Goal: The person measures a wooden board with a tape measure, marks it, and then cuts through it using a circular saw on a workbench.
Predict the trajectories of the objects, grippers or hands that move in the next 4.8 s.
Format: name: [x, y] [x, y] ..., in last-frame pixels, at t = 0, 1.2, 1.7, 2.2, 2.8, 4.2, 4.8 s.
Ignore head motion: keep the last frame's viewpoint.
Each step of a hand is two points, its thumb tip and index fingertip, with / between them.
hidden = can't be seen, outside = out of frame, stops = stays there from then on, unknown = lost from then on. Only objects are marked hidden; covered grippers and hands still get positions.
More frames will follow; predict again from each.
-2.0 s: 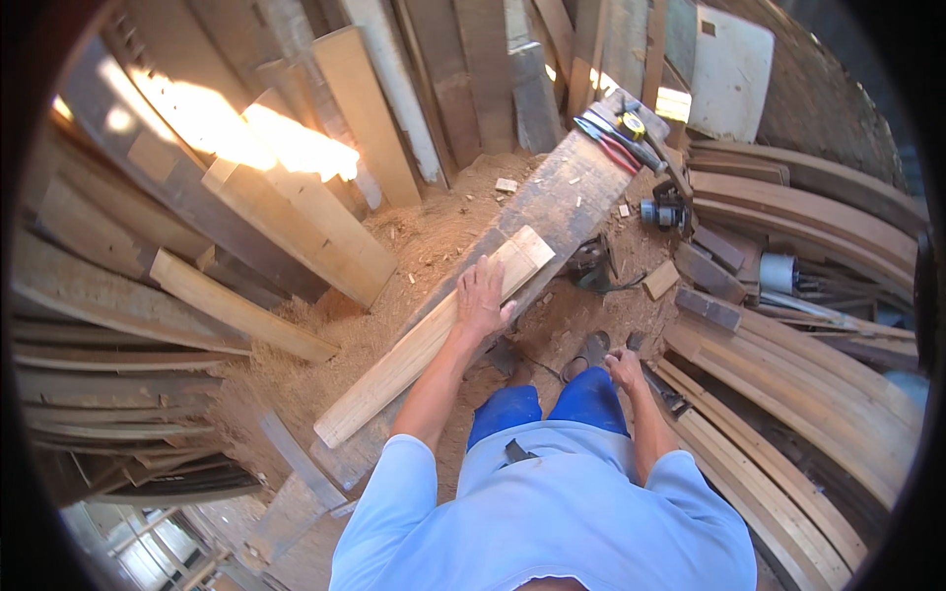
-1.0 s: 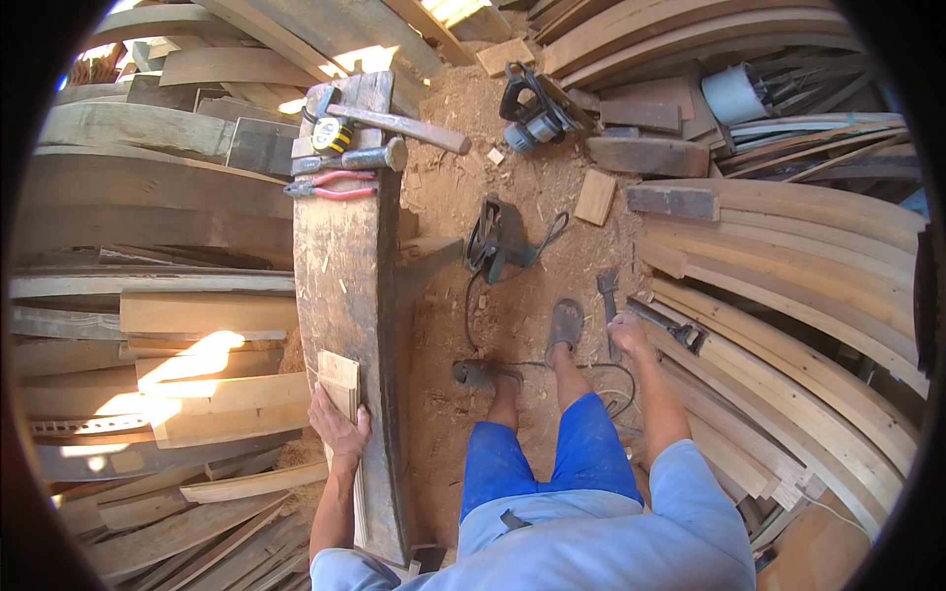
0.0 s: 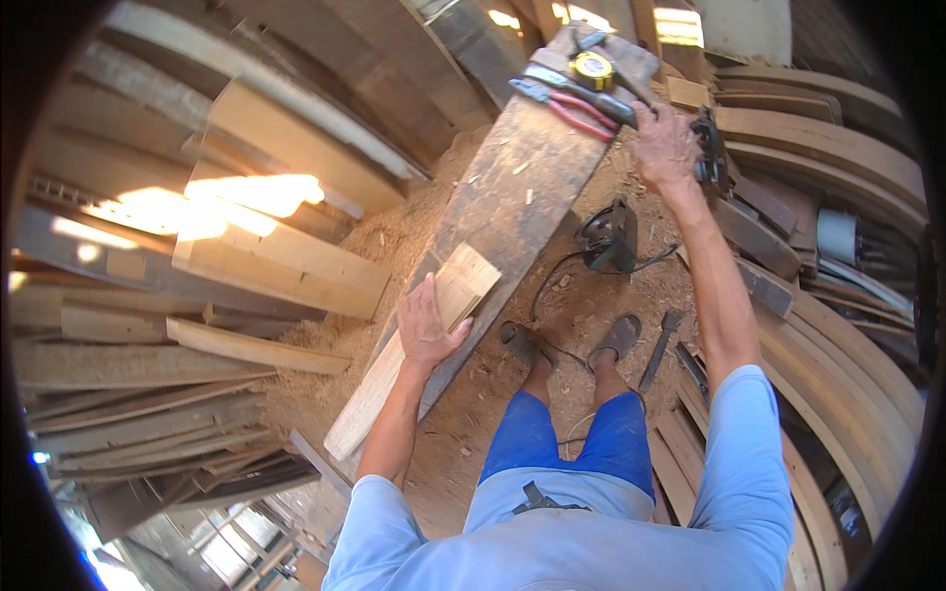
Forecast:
chisel with a worn round handle end: [591, 98] [390, 363] [310, 395] [425, 335] [530, 455] [294, 414] [368, 242]
dark metal hatchet: [661, 344] [661, 344] [656, 342] [631, 358] [583, 262] [560, 232] [593, 264]
left hand: [466, 322]/[430, 275] [407, 370]/[383, 324] [359, 391]/[331, 351] [423, 351]/[390, 305] [534, 478]/[524, 465] [298, 411]/[283, 407] [390, 225]/[378, 231]
right hand: [640, 133]/[641, 101] [644, 360]/[651, 360] [651, 345]/[664, 346] [633, 382]/[638, 379] [574, 274]/[577, 253] [572, 264]/[578, 263] [474, 346]/[475, 196]

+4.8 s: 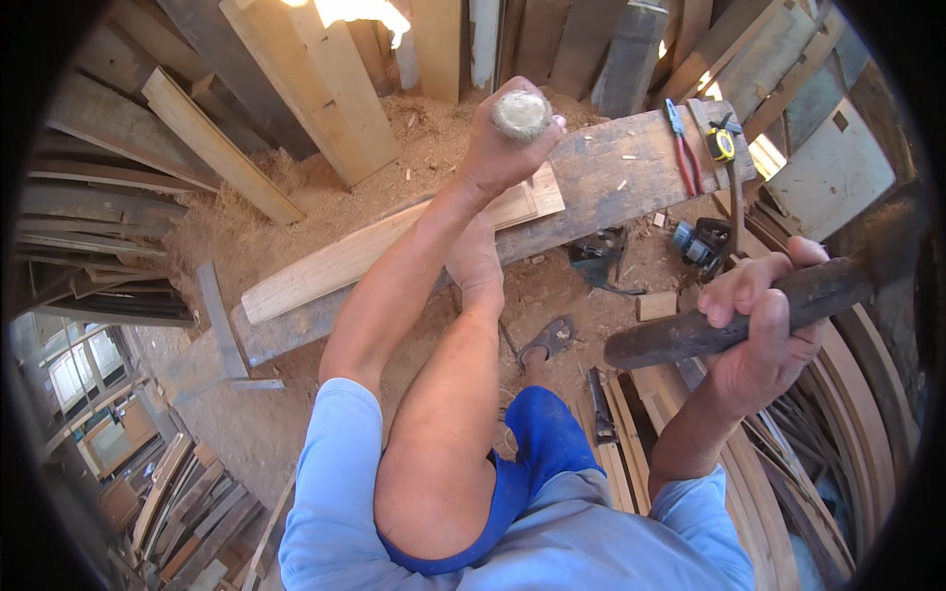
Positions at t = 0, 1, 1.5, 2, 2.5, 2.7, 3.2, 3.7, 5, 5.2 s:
chisel with a worn round handle end: [520, 118] [550, 136] [554, 138] [550, 143] [554, 145] [548, 148] [534, 149] [524, 155] [534, 131] [545, 140]
dark metal hatchet: [806, 295] [811, 319] [814, 320] [754, 187] [636, 142] [727, 135] [802, 131] [746, 134] [840, 224] [624, 126]
left hand: [564, 125]/[545, 119] [585, 148]/[571, 134] [587, 145]/[575, 134] [584, 159]/[571, 136] [585, 156]/[575, 133] [579, 155]/[568, 140] [571, 153]/[554, 145] [559, 164]/[553, 145] [572, 133]/[553, 129] [583, 148]/[566, 133]
right hand: [774, 297]/[796, 227] [800, 308]/[821, 251] [805, 312]/[824, 259] [680, 183]/[693, 158] [635, 173]/[652, 157] [674, 141]/[685, 119] [736, 117]/[745, 107] [663, 144]/[681, 133] [763, 181]/[775, 191] [638, 179]/[652, 159]

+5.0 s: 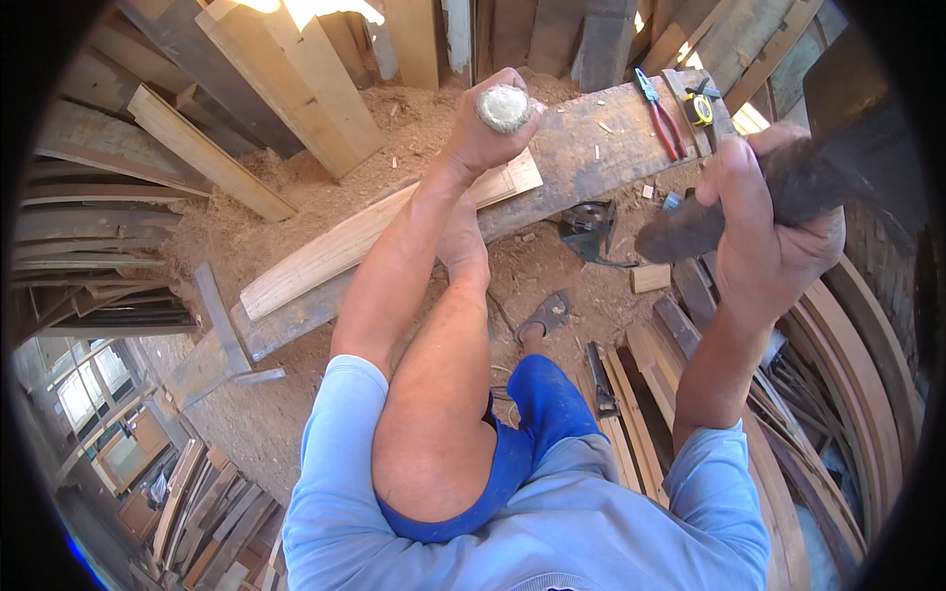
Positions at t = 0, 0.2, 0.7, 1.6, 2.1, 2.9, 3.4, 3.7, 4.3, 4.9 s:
chisel with a worn round handle end: [504, 109] [515, 117] [518, 132] [523, 136] [503, 98] [512, 101] [526, 115] [533, 121] [531, 99] [534, 103]
dark metal hatchet: [813, 177] [592, 98] [593, 100] [600, 122] [762, 182] [821, 209] [706, 134] [743, 105] [872, 208] [867, 202]
left hand: [542, 108]/[522, 107] [553, 122]/[535, 109] [554, 126]/[537, 112] [563, 134]/[555, 95] [542, 97]/[524, 98] [551, 105]/[533, 100] [559, 118]/[543, 109] [561, 125]/[545, 114] [563, 104]/[544, 100] [565, 107]/[548, 102]
right hand: [716, 135]/[732, 144] [607, 148]/[620, 128] [603, 139]/[616, 117] [603, 174]/[612, 145] [682, 192]/[698, 194] [743, 189]/[761, 194] [649, 153]/[660, 154] [676, 124]/[693, 110] [804, 148]/[821, 156] [802, 150]/[818, 162]

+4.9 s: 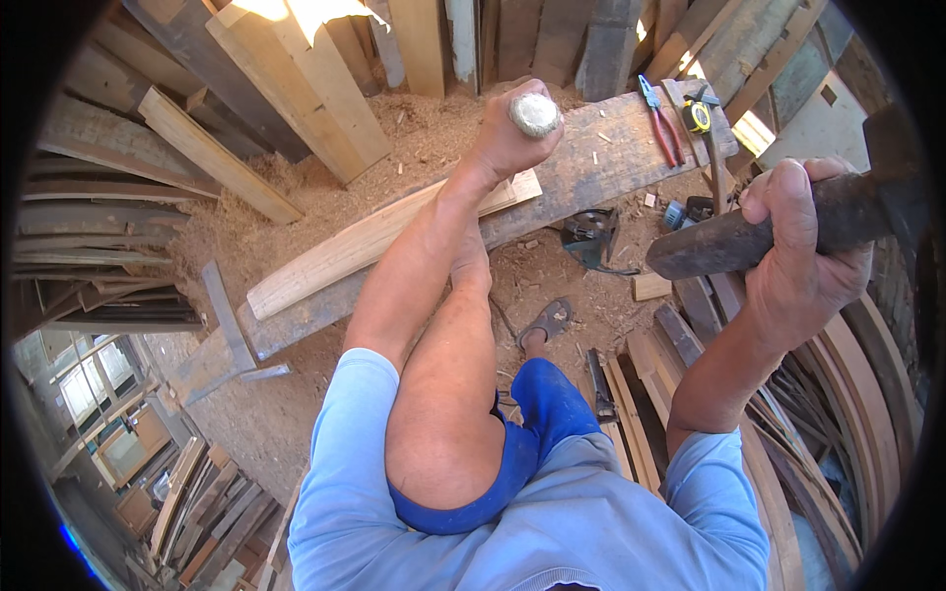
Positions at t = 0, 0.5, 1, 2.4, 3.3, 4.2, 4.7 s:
chisel with a worn round handle end: [534, 115] [544, 139] [538, 138] [517, 170] [523, 136] [501, 130] [523, 133]
dark metal hatchet: [850, 210] [820, 194] [630, 133] [578, 156] [767, 163] [621, 170] [765, 189]
left hand: [564, 119]/[547, 114] [569, 141]/[554, 131] [566, 142]/[552, 125] [555, 147]/[542, 134] [557, 140]/[538, 130] [540, 130]/[521, 124] [560, 133]/[541, 129]
right hand: [783, 162]/[799, 172] [745, 168]/[759, 170] [615, 166]/[632, 152] [590, 196]/[600, 173] [663, 159]/[680, 170] [597, 215]/[605, 181] [686, 206]/[707, 211]

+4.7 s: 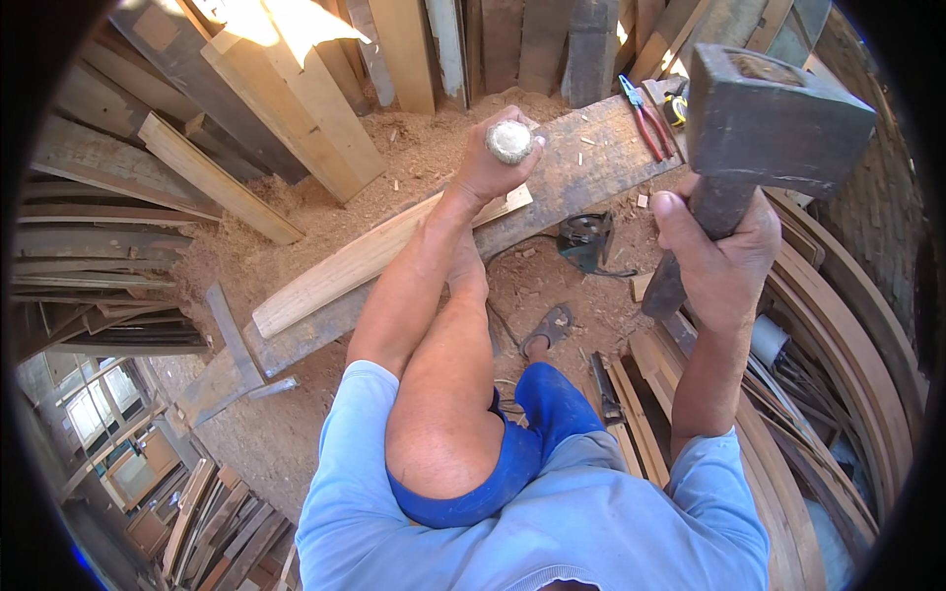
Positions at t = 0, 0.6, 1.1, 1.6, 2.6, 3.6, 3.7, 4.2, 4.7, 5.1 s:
chisel with a worn round handle end: [508, 143] [520, 156] [518, 171] [505, 145] [527, 185] [530, 158] [543, 165] [531, 181] [515, 137] [539, 155]
dark metal hatchet: [736, 174] [719, 117] [684, 139] [774, 190] [570, 169] [770, 188] [660, 163] [583, 174] [733, 197] [730, 181]
left hand: [543, 141]/[525, 139] [546, 156]/[530, 150] [543, 167]/[526, 159] [540, 146]/[521, 143] [568, 173]/[560, 148] [558, 162]/[544, 152] [564, 169]/[552, 158] [562, 173]/[555, 155] [551, 138]/[531, 137] [564, 158]/[552, 149]
right hand: [661, 199]/[681, 201] [642, 132]/[659, 128] [612, 155]/[630, 148] [682, 186]/[691, 202] [597, 198]/[605, 185] [687, 180]/[696, 188] [634, 183]/[648, 180] [600, 196]/[613, 184] [673, 208]/[687, 215] [668, 187]/[680, 190]

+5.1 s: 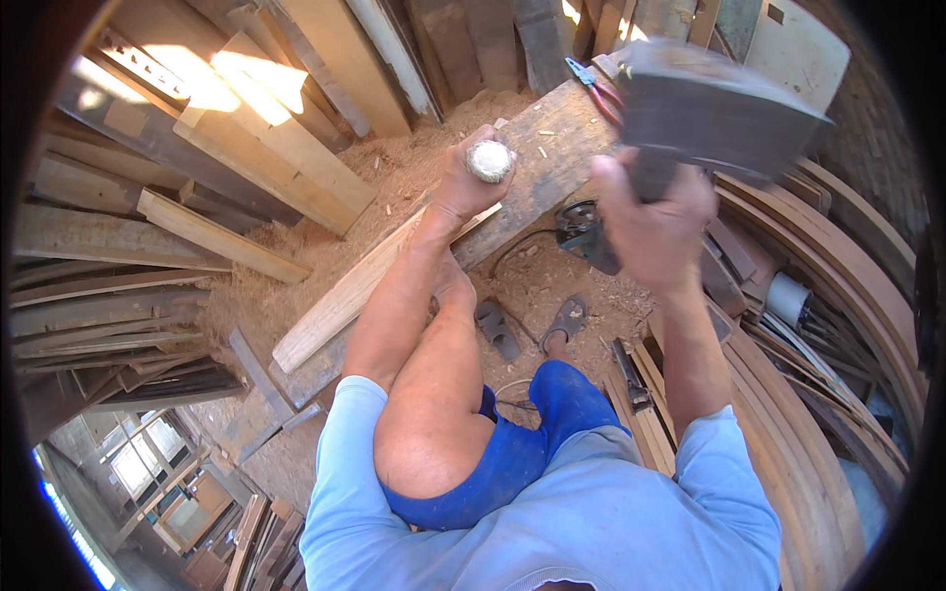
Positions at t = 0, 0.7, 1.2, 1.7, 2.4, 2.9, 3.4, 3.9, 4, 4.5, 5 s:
chisel with a worn round handle end: [489, 163] [458, 172] [477, 166] [481, 187] [440, 156] [449, 158] [452, 151] [451, 150] [456, 162] [507, 208] [564, 339]
dark metal hatchet: [673, 145] [546, 164] [689, 145] [610, 159] [528, 198] [650, 155] [544, 164] [635, 149] [583, 146] [584, 275] [590, 306]
left hand: [515, 160]/[501, 154] [486, 160]/[471, 154] [509, 162]/[491, 161] [512, 180]/[495, 176] [486, 155]/[468, 153] [482, 151]/[467, 150] [480, 140]/[461, 141] [486, 139]/[467, 141] [490, 151]/[474, 151] [540, 201]/[522, 188] [561, 321]/[608, 318]
right hand: [603, 169]/[618, 169] [545, 207]/[558, 191] [608, 175]/[626, 171] [552, 188]/[565, 164] [540, 243]/[543, 214] [571, 183]/[590, 175] [537, 210]/[545, 181] [568, 178]/[586, 172] [543, 178]/[559, 161] [563, 272]/[561, 270] [583, 293]/[577, 283]

